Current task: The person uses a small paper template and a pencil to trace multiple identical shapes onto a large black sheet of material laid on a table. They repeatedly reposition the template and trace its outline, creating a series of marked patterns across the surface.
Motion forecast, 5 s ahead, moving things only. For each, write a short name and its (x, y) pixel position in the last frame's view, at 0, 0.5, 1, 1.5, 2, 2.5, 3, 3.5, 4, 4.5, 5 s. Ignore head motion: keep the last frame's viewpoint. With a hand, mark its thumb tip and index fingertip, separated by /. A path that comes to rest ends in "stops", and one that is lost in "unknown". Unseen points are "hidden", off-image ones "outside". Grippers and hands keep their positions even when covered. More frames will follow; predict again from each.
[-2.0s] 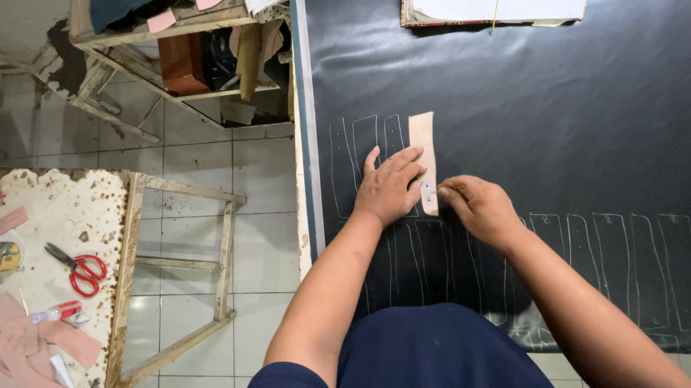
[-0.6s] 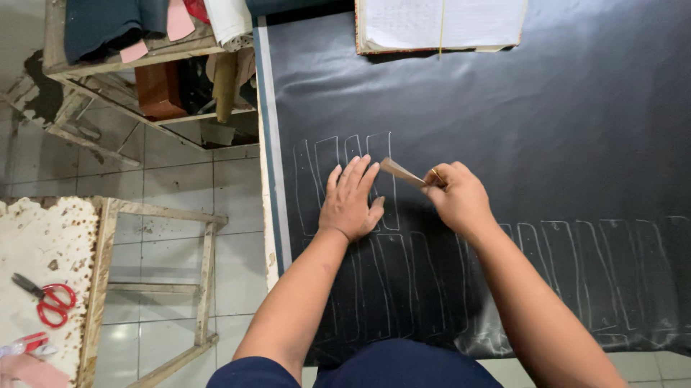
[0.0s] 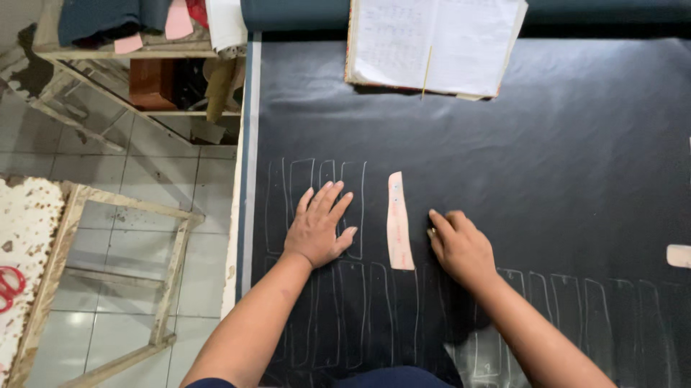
pale pink paper template strip: (398, 222) (398, 222) (398, 222) (391, 221) (381, 212) stops
thin gold marking pen: hidden hidden hidden (407, 258) hidden hidden hidden hidden (398, 210) (370, 230) (378, 166)
left hand: (354, 230)/(349, 193) (353, 229)/(347, 192) (354, 229)/(349, 192) (357, 229)/(363, 203) (369, 239)/(369, 207) (370, 240)/(369, 209) (370, 242)/(369, 216) (369, 241)/(369, 216) (382, 257)/(380, 232) (395, 256)/(384, 236) (385, 248)/(383, 241)
right hand: (432, 233)/(432, 214) (440, 240)/(440, 220) (439, 238)/(440, 219) (403, 266)/(400, 236) (395, 257)/(392, 226) (396, 256)/(390, 226) (394, 257)/(390, 227) (393, 257)/(389, 227) (397, 213)/(398, 208) (366, 224)/(371, 221) (382, 163)/(385, 160)

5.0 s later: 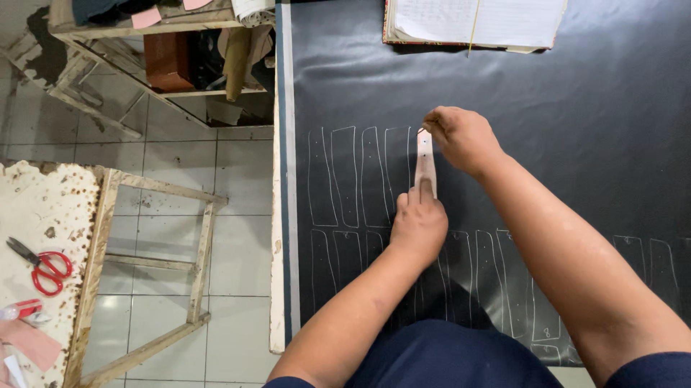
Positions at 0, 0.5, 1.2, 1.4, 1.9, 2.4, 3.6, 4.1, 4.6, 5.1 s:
pale pink paper template strip: (425, 171) (425, 171) (425, 171) (425, 171) (425, 171) (425, 171) (434, 181) (430, 152) (455, 173) (454, 176)
thin gold marking pen: (422, 128) (439, 121) (451, 231) (446, 230) (428, 220) (439, 154) (464, 164) hidden hidden hidden
left hand: (432, 214)/(429, 207) (429, 215)/(429, 206) (424, 214)/(429, 182) (423, 212)/(426, 183) (402, 188)/(426, 183) (425, 199)/(425, 185) (428, 203)/(420, 167) (431, 205)/(412, 153) (445, 204)/(438, 166) (449, 206)/(441, 167)
right hand: (427, 124)/(429, 121) (441, 121)/(443, 118) (458, 236)/(456, 230) (454, 237)/(451, 228) (433, 225)/(432, 217) (448, 157)/(449, 152) (457, 167)/(450, 163) (448, 168)/(446, 164) (460, 177)/(474, 160) (466, 201)/(467, 173)

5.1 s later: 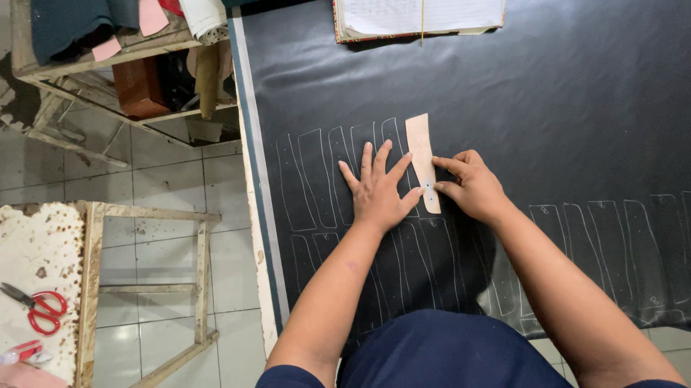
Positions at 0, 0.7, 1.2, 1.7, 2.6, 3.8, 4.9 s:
thin gold marking pen: hidden hidden hidden (438, 141) (411, 115) (448, 213) (421, 172)
left hand: (421, 193)/(409, 156) (422, 192)/(408, 157) (422, 192)/(408, 155) (431, 194)/(420, 169) (433, 190)/(429, 175) (428, 199)/(426, 179) (406, 170)/(422, 167)
right hand: (439, 186)/(436, 159) (437, 186)/(434, 158) (436, 186)/(433, 158) (440, 151)/(438, 144) (413, 109)/(415, 106) (454, 217)/(453, 210) (428, 176)/(428, 170)

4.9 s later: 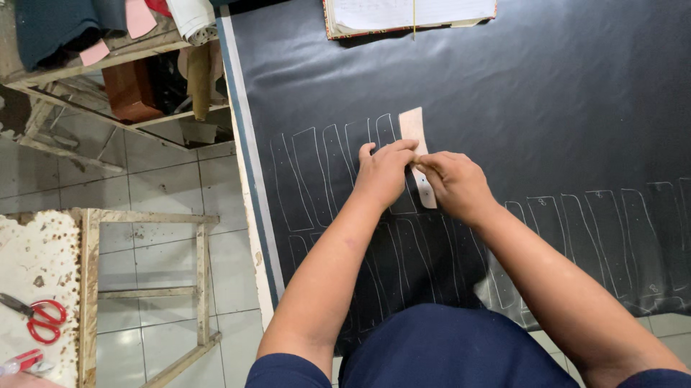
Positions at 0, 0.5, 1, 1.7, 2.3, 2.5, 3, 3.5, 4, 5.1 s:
pale pink paper template strip: (419, 153) (419, 153) (419, 153) (416, 152) (450, 147) stops
thin gold marking pen: (415, 165) (431, 179) (431, 192) (437, 158) hidden hidden hidden hidden hidden (461, 140)
left hand: (400, 164)/(416, 160) (417, 175)/(416, 161) (415, 175)/(417, 157) (417, 174)/(402, 136) (427, 176)/(411, 139) (433, 185)/(423, 144) (437, 193)/(430, 157) (438, 193)/(430, 159) (439, 193)/(431, 158) (451, 190)/(435, 166)
right hand: (422, 168)/(422, 162) (436, 182)/(436, 176) (436, 196)/(437, 191) (423, 158)/(423, 160) (465, 154)/(461, 137) (462, 181)/(464, 151) (464, 192)/(455, 162) (464, 194)/(455, 162) (463, 195)/(455, 163) (463, 148)/(458, 143)

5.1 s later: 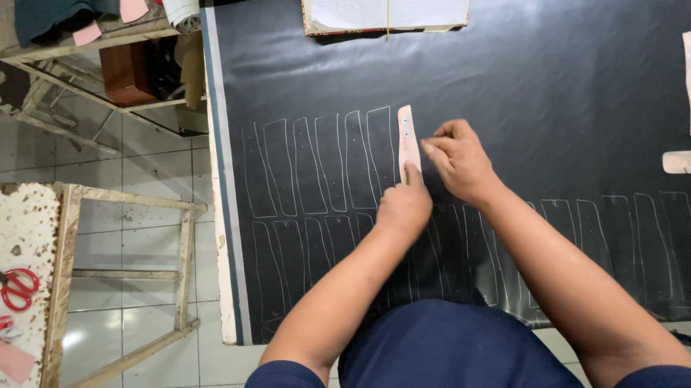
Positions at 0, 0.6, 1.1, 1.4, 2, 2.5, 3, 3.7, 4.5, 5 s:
thin gold marking pen: (425, 143) (401, 145) (408, 102) (417, 102) (436, 200) (425, 204) (411, 176) (416, 119) (414, 131) hidden
left hand: (417, 192)/(405, 168) (423, 187)/(410, 168) (420, 188)/(415, 176) (419, 188)/(416, 172) (406, 183)/(411, 180) (405, 184)/(411, 159) (392, 164)/(412, 158) (413, 174)/(412, 158) (412, 174)/(411, 156) (402, 171)/(395, 141)
right hand: (426, 151)/(423, 146) (400, 141)/(404, 139) (410, 99)/(412, 96) (418, 98)/(420, 95) (441, 203)/(441, 197) (430, 209)/(427, 202) (414, 180)/(414, 174) (425, 116)/(422, 114) (418, 133)/(417, 129) (405, 143)/(406, 100)

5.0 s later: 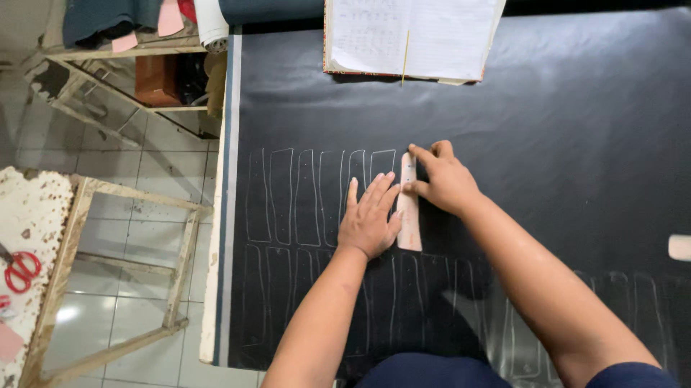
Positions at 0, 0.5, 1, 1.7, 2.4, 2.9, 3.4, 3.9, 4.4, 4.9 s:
pale pink paper template strip: (409, 202) (410, 208) (459, 189) (439, 200) (438, 202) (439, 204) (437, 205) (435, 198) stops
thin gold marking pen: hidden hidden hidden hidden hidden hidden hidden (454, 190) (428, 204) (431, 150)
left hand: (401, 215)/(397, 184) (402, 213)/(394, 185) (405, 213)/(397, 185) (432, 232)/(425, 196) (428, 231)/(424, 196) (430, 233)/(425, 200) (428, 233)/(424, 200) (434, 231)/(429, 208) (449, 238)/(437, 223) (444, 236)/(434, 209)
right hand: (407, 187)/(413, 146) (427, 170)/(437, 164) (472, 230)/(479, 226) (449, 237)/(450, 208) (444, 238)/(448, 211) (444, 241)/(447, 213) (443, 242)/(445, 213) (457, 197)/(456, 189) (425, 197)/(429, 194) (434, 147)/(436, 144)

